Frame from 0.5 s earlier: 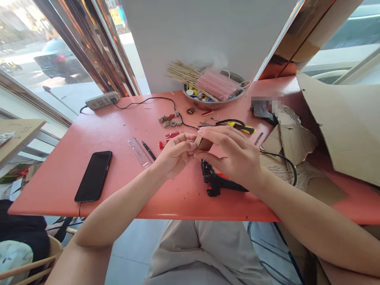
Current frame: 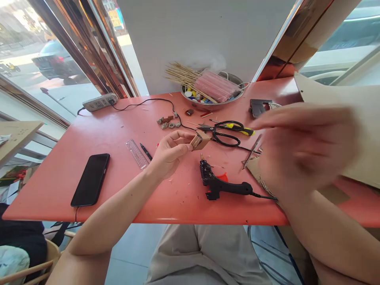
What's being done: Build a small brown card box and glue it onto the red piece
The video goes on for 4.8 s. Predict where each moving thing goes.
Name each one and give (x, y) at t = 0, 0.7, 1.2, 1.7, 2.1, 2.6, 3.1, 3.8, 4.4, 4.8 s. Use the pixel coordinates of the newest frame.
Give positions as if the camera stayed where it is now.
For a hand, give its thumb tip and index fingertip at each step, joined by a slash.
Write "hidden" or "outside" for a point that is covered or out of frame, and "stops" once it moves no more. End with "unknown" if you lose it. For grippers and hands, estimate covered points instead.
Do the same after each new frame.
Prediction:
small brown card box: (200, 141) (205, 147) (204, 147) (203, 147) (203, 150) (206, 147) (204, 149) (204, 142) (205, 142) (208, 139)
left hand: (198, 150)/(190, 139) (203, 152)/(200, 141) (206, 149)/(205, 139) (203, 140)/(199, 143) (187, 123)/(196, 138) (163, 118)/(161, 129) (206, 139)/(207, 147) (201, 157)/(197, 131) (201, 157)/(198, 133) (199, 158)/(190, 119)
right hand: (248, 122)/(235, 115) (203, 145)/(195, 138) (205, 141)/(203, 144) (203, 146)/(204, 145) (206, 146)/(205, 145) (209, 142)/(211, 141) (207, 147)/(205, 150) (200, 155)/(203, 136) (201, 150)/(202, 136) (205, 147)/(207, 134)

